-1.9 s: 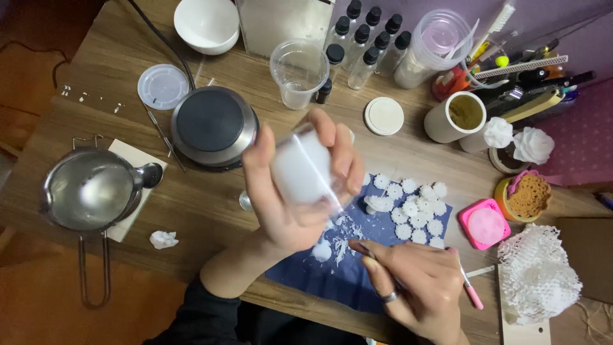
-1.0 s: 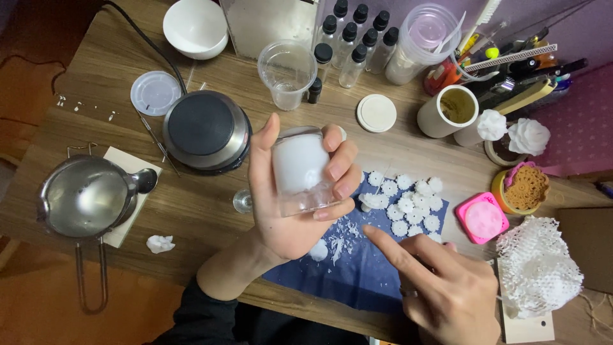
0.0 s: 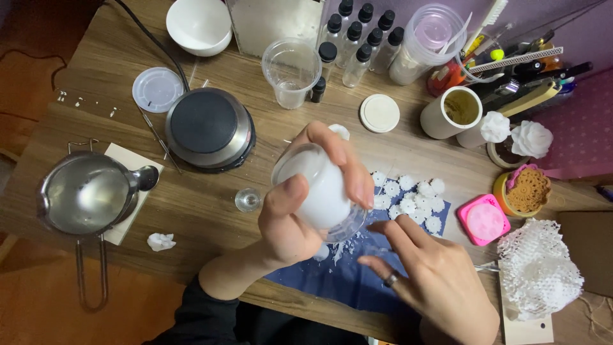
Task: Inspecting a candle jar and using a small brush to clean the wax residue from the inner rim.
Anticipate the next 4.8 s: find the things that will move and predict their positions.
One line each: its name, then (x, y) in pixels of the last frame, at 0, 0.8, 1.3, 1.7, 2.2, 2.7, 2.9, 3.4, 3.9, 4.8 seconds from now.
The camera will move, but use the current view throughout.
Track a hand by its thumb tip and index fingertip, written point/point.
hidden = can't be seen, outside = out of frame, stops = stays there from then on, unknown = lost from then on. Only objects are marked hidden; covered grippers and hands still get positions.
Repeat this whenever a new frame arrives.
glass candle jar with white wax: (320, 192) (340, 212) (349, 224) (351, 226) (350, 227) (347, 224) (348, 224) (344, 227) (344, 225) (343, 220)
left hand: (305, 181)/(338, 166) (325, 197)/(365, 191) (341, 220)/(373, 211) (348, 222)/(378, 212) (355, 225)/(382, 214) (345, 215)/(376, 210) (348, 220)/(376, 211) (350, 227)/(378, 212) (353, 222)/(380, 208) (354, 218)/(375, 201)
right hand: (362, 262)/(375, 234) (382, 256)/(377, 257) (387, 263)/(385, 269) (385, 264)/(380, 264) (381, 273)/(380, 274) (383, 265)/(381, 260) (383, 268)/(378, 260) (385, 271)/(382, 262) (383, 270)/(379, 254) (379, 265)/(371, 246)

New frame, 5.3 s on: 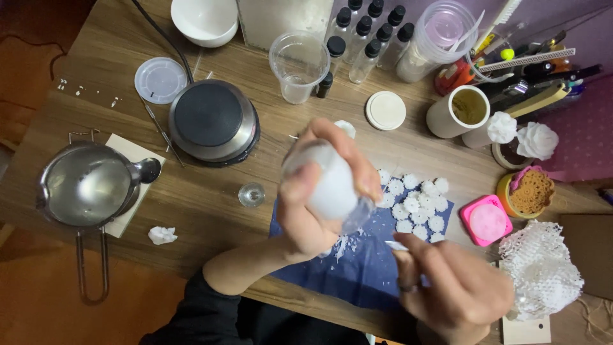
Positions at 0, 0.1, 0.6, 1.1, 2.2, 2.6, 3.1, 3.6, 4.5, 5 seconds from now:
glass candle jar with white wax: (329, 186) (329, 175) (351, 175) (351, 181) (357, 180) (364, 164) (345, 184) (355, 192) (386, 222) (386, 223)
thin metal scraping tool: (397, 246) (414, 251) (432, 255) (434, 266) (460, 231) hidden hidden hidden (391, 272) (392, 273)
left hand: (318, 166)/(346, 156) (309, 149)/(339, 146) (334, 151)/(356, 138) (336, 164)/(358, 145) (322, 158)/(359, 144) (347, 151)/(390, 114) (328, 178)/(376, 140) (341, 195)/(384, 150) (390, 244)/(422, 189) (392, 237)/(420, 189)
right hand: (403, 250)/(398, 236) (422, 256)/(411, 234) (402, 241)/(396, 239) (401, 254)/(399, 251) (348, 250)/(370, 234) (444, 243)/(410, 241) (463, 274)/(414, 285) (390, 247)/(369, 256) (397, 281)/(371, 287) (391, 276)/(371, 277)

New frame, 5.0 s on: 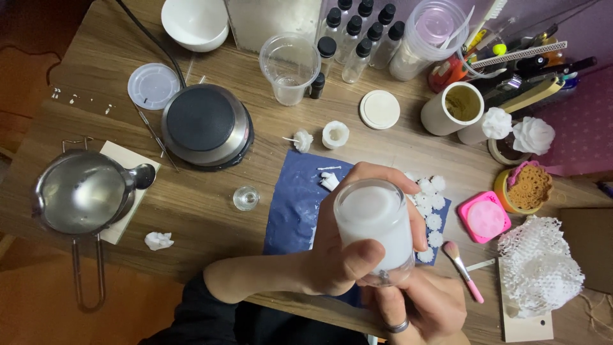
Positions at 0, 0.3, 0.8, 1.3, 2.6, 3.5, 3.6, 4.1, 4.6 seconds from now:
glass candle jar with white wax: (374, 231) (374, 225) (374, 223) (379, 235) (389, 236) (408, 232) (409, 232) (409, 234) (414, 237)
thin metal scraping tool: (385, 279) (385, 271) (382, 268) (384, 284) (383, 281) (408, 277) (411, 277) (409, 281) (409, 286)
left hand: (377, 247)/(409, 194) (377, 237)/(406, 189) (368, 234)/(402, 187) (382, 258)/(414, 201) (381, 250)/(422, 199) (383, 243)/(431, 170) (388, 245)/(434, 170) (399, 262)/(424, 170) (407, 270)/(444, 183)
right hand: (384, 282)/(365, 283) (387, 279)/(366, 275) (396, 282)/(367, 284) (388, 289)/(362, 297) (389, 280)/(360, 290) (413, 289)/(380, 286) (409, 287)/(382, 286) (406, 280)/(374, 290) (411, 296)/(376, 284)

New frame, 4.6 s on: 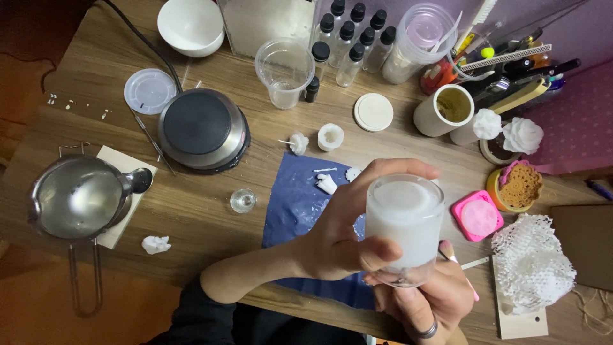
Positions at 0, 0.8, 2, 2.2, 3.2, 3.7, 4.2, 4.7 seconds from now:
glass candle jar with white wax: (403, 228) (395, 224) (395, 230) (390, 222) (401, 226) (400, 235) (393, 228) (405, 231)
thin metal scraping tool: (401, 278) (399, 273) (388, 282) (386, 271) (391, 275) (393, 283) (386, 278) (396, 281)
left hand: (396, 257)/(432, 177) (395, 250)/(418, 187) (398, 265)/(422, 201) (398, 251)/(413, 193) (396, 256)/(416, 183) (395, 266)/(428, 199) (397, 259)/(421, 199) (394, 255)/(429, 193)
right hand: (403, 287)/(369, 278) (402, 284)/(369, 279) (392, 290)/(362, 285) (387, 271)/(377, 292) (391, 277)/(374, 289) (393, 290)/(366, 285) (388, 283)/(372, 287) (397, 287)/(369, 286)

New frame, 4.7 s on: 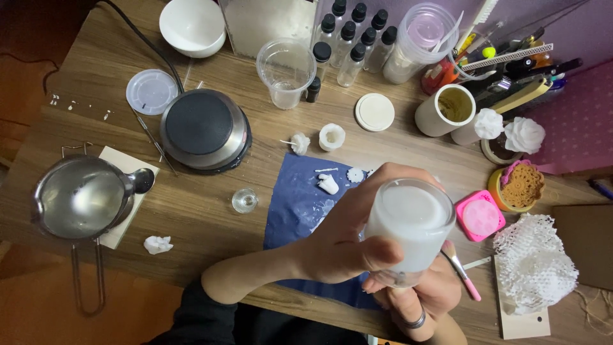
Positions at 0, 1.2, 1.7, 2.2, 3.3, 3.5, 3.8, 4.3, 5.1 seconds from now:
glass candle jar with white wax: (409, 231) (408, 225) (407, 226) (408, 229) (404, 235) (402, 228) (398, 223) (399, 225) (389, 213)
thin metal scraping tool: (399, 281) (400, 274) (400, 273) (390, 276) (389, 279) (385, 272) (381, 262) (386, 268) (379, 261)
left hand: (398, 255)/(432, 192) (390, 249)/(431, 183) (396, 250)/(431, 183) (398, 254)/(428, 187) (399, 257)/(427, 203) (401, 251)/(426, 188) (383, 225)/(422, 196) (373, 232)/(418, 195) (372, 235)/(422, 168)
right hand: (400, 286)/(372, 286) (402, 280)/(373, 281) (400, 281)/(369, 274) (389, 283)/(367, 277) (391, 286)/(365, 281) (387, 279)/(362, 274) (383, 274)/(360, 267) (386, 280)/(359, 271) (386, 268)/(358, 261)

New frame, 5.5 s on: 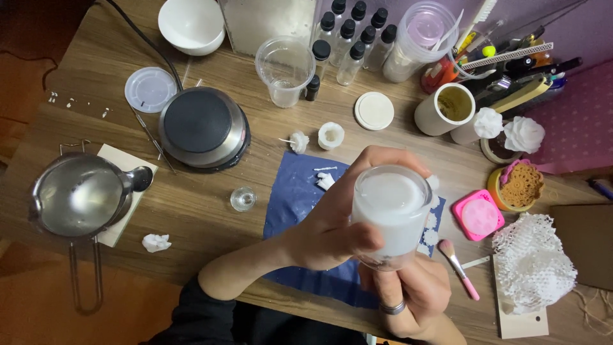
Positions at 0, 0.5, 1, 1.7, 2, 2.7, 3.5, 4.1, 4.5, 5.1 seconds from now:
glass candle jar with white wax: (389, 216) (389, 214) (369, 200) (370, 210) (370, 209) (372, 210) (375, 210) (380, 215) (382, 216) (374, 209)
thin metal scraping tool: (384, 264) (378, 262) (371, 245) (372, 254) (373, 253) (372, 255) (371, 255) (373, 258) (371, 260) (364, 249)
left hand: (378, 241)/(420, 173) (389, 248)/(414, 169) (361, 214)/(389, 161) (350, 213)/(399, 165) (345, 209)/(396, 162) (344, 200)/(393, 157) (364, 229)/(395, 131) (370, 229)/(408, 160) (364, 232)/(405, 165) (352, 223)/(388, 156)
right hand: (385, 262)/(368, 279) (382, 263)/(368, 276) (375, 257)/(362, 269) (374, 266)/(362, 283) (376, 266)/(363, 283) (376, 268)/(365, 268) (380, 268)/(359, 265) (375, 269)/(365, 261) (375, 270)/(363, 274) (370, 262)/(362, 259)

